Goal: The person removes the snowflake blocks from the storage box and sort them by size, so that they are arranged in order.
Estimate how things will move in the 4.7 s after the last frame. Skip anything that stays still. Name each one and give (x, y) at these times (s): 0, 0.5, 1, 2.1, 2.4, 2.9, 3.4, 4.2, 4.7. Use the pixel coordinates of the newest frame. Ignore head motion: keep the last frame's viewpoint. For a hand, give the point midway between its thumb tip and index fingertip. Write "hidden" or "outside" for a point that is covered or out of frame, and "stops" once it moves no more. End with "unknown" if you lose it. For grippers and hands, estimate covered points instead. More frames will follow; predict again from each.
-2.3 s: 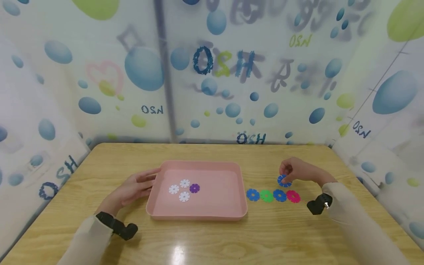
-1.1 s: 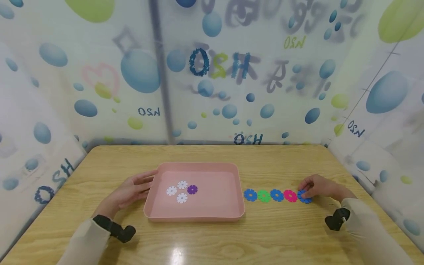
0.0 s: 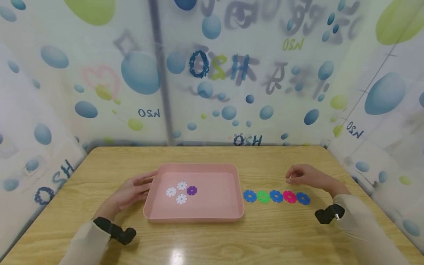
small purple snowflake block: (191, 191) (191, 191) (191, 191) (191, 191) (191, 190) (191, 190) (192, 190) (195, 186) (208, 179)
right hand: (284, 181) (241, 177) (211, 176) (189, 186) (189, 188) (189, 190) (190, 190) (191, 186) (204, 178)

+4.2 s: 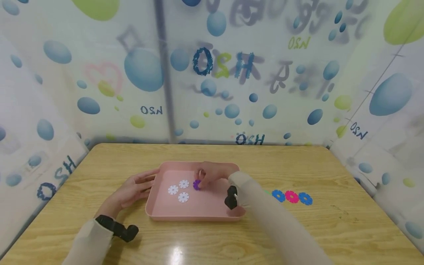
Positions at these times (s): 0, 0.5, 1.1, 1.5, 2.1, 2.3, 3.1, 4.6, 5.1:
small purple snowflake block: (197, 185) (210, 178) (248, 167) (274, 169) (308, 184) (315, 191) (318, 198) stops
right hand: (194, 184) (207, 177) (246, 166) (272, 169) (305, 183) (310, 189) (312, 196) (282, 177) (243, 178)

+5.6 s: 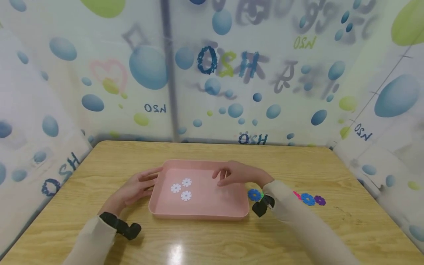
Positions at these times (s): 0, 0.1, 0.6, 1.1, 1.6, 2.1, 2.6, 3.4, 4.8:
small white snowflake block: (186, 195) (186, 195) (186, 195) (185, 195) (186, 195) (187, 194) (195, 193) (254, 168) (331, 198)
right hand: (212, 182) (205, 184) (183, 196) (181, 197) (181, 197) (182, 195) (191, 193) (252, 167) (328, 197)

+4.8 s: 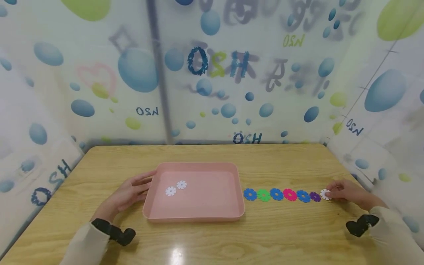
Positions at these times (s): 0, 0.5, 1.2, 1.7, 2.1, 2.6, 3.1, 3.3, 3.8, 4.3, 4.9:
right hand: (322, 193) (322, 196) (314, 190) (272, 181) (239, 180) (211, 180) (186, 184) (180, 183) (176, 184) (177, 185) (181, 185)

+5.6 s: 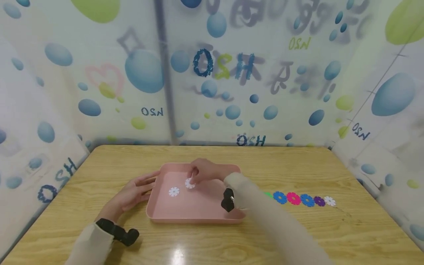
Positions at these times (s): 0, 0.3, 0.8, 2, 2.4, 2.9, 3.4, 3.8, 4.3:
small white snowflake block: (189, 183) (198, 179) (227, 174) (310, 189) (324, 195) (340, 200) stops
right hand: (185, 181) (194, 177) (224, 172) (307, 188) (322, 193) (338, 199) (339, 201) (338, 200) (336, 198)

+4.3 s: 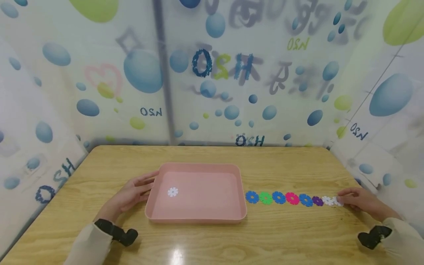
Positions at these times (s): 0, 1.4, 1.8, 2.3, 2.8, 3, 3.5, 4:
right hand: (334, 198) (233, 172) (210, 175) (188, 182) (173, 186) (171, 188) stops

